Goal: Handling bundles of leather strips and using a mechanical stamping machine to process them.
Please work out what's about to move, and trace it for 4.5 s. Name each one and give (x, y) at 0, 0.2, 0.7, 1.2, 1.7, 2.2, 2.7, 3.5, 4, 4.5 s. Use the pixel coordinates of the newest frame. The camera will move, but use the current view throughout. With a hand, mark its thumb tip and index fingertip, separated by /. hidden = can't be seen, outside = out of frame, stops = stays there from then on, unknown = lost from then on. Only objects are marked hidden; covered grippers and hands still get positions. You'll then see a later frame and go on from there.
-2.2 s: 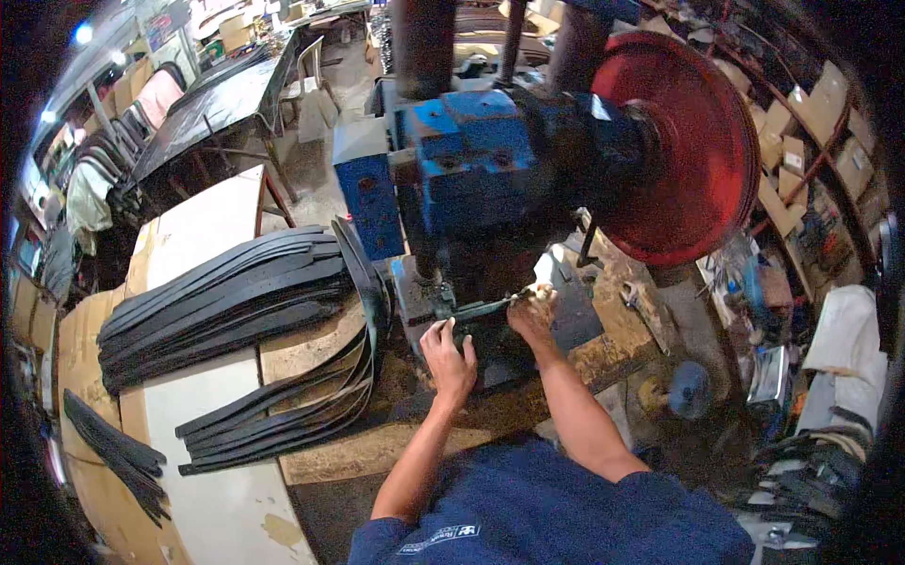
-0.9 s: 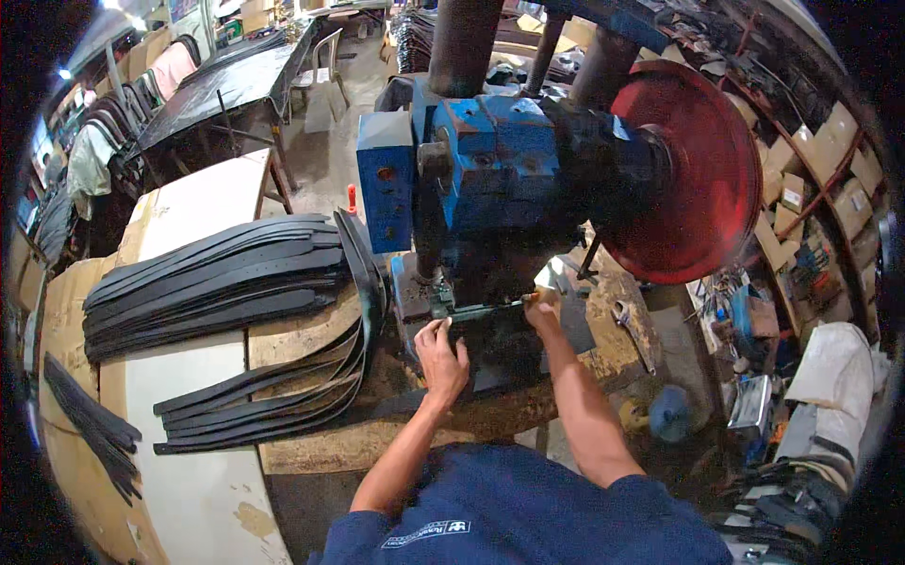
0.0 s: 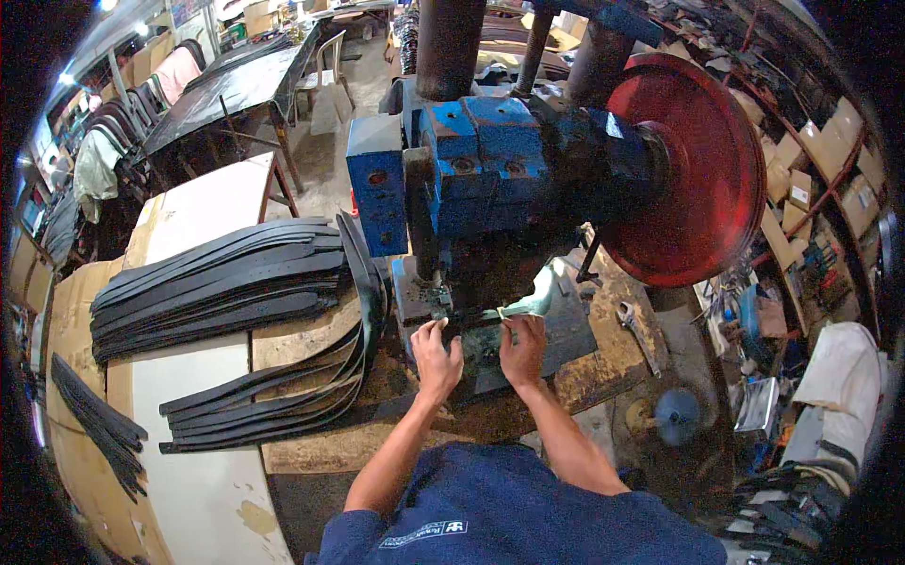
short narrow dark strip: (475, 319) (472, 320) (472, 330) (481, 339) (482, 313) stops
left hand: (455, 339)/(442, 321) (454, 338)/(441, 320) (428, 331)/(426, 313) (441, 347)/(438, 340) (449, 324)/(439, 317) (444, 311)/(439, 306) (447, 309)/(435, 313) (439, 306)/(437, 304) stops
right hand: (504, 326)/(507, 323) (499, 333)/(502, 332) (506, 352)/(510, 351) (517, 338)/(520, 333) (518, 309)/(529, 301) (519, 296)/(522, 304) (514, 297)/(527, 303) (520, 296)/(525, 296) stops

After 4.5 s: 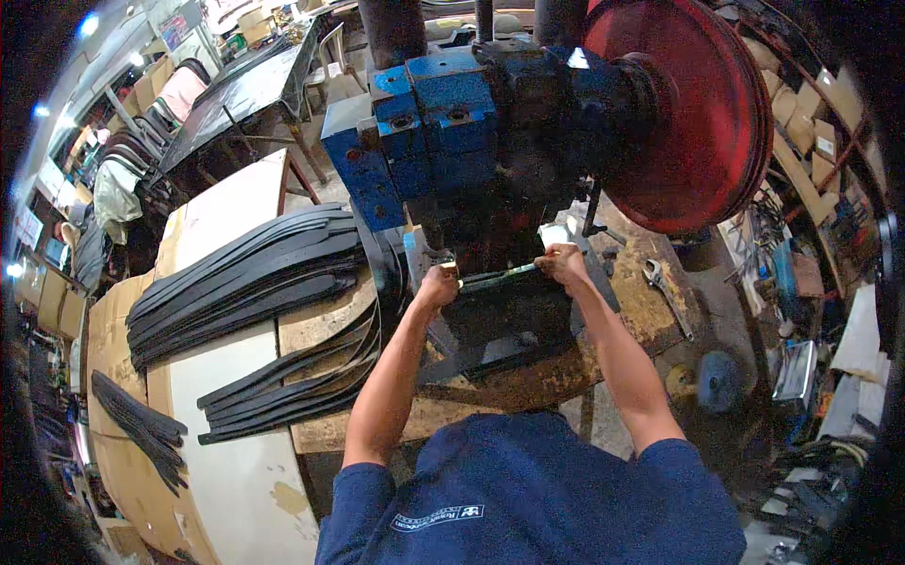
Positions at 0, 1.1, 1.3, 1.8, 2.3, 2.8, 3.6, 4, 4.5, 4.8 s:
long black leather strip: (484, 355) (484, 355) (484, 355) (484, 355) (484, 355) (484, 355) (484, 355) (484, 355) (484, 331) (476, 288)
left hand: (456, 280)/(453, 278) (458, 282)/(447, 277) (457, 282)/(446, 278) (459, 279)/(441, 278) (446, 283)/(434, 284) (489, 308)/(468, 277) (509, 304)/(498, 270) (483, 306)/(473, 289) (471, 355)/(460, 330) (443, 306)/(435, 286)
right hand: (535, 259)/(542, 259) (529, 258)/(535, 264) (531, 251)/(536, 254) (529, 253)/(536, 251) (541, 260)/(538, 259) (516, 293)/(515, 271) (519, 298)/(514, 286) (525, 305)/(521, 284) (562, 309)/(561, 284) (556, 271)/(556, 262)

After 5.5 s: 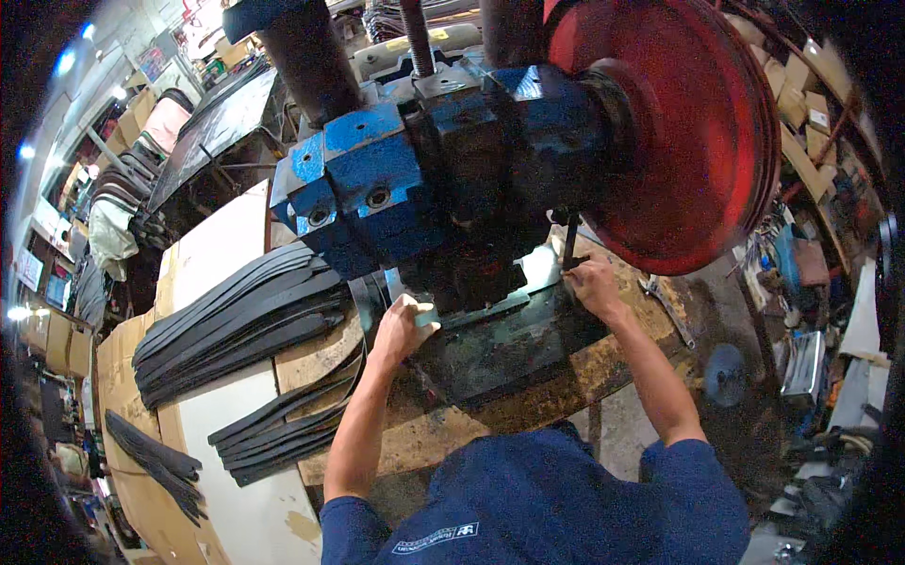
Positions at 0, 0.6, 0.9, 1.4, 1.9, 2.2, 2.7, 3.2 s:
long black leather strip: (474, 316) (474, 314) (473, 314) (452, 353) (499, 359) (515, 359) (505, 366) (471, 382)
left hand: (435, 327)/(428, 308) (434, 327)/(427, 307) (435, 325)/(425, 306) (418, 371)/(403, 352) (494, 382)/(480, 356) (526, 375)/(525, 358) (478, 384)/(476, 380) (443, 403)/(424, 373)
right hand: (568, 277)/(570, 273) (596, 255)/(564, 282) (597, 283)/(557, 307) (509, 357)/(493, 372) (545, 359)/(548, 360) (544, 368)/(539, 354) (529, 368)/(525, 362) (463, 404)/(474, 383)

